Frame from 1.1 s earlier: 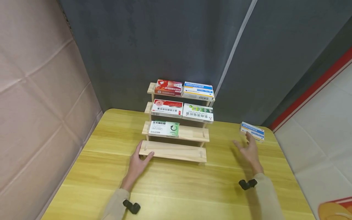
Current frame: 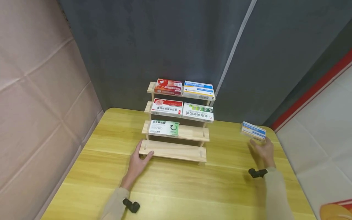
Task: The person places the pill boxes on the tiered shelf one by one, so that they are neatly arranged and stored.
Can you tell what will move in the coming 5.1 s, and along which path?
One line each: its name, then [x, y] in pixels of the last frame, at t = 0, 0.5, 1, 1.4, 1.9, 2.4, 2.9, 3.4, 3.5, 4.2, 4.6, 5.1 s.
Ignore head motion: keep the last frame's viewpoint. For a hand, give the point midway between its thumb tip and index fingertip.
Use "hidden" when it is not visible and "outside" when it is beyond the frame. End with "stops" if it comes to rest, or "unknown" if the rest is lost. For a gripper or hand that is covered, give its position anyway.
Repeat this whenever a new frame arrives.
blue and white pill box with a yellow stripe: [254, 131] [251, 132] [248, 133] [247, 133] [245, 133] [244, 135] [244, 136] [250, 135] [251, 134] [252, 130] [255, 128] [253, 126]
right hand: [260, 139] [260, 140] [257, 141] [252, 141] [253, 141] [250, 145] [247, 147] [254, 145] [255, 145] [258, 142] [260, 140] [258, 139]

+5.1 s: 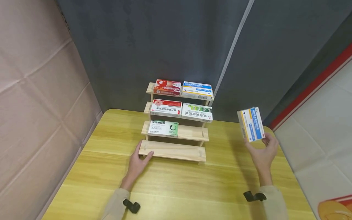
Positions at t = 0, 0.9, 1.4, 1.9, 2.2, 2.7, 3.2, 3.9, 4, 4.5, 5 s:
blue and white pill box with a yellow stripe: [251, 125] [239, 126] [230, 127] [220, 131] [215, 132] [208, 136] [200, 136] [196, 135] [195, 134] [194, 132] [193, 132]
right hand: [257, 137] [246, 139] [239, 139] [230, 141] [227, 142] [220, 144] [212, 143] [208, 139] [208, 138] [207, 135] [206, 135]

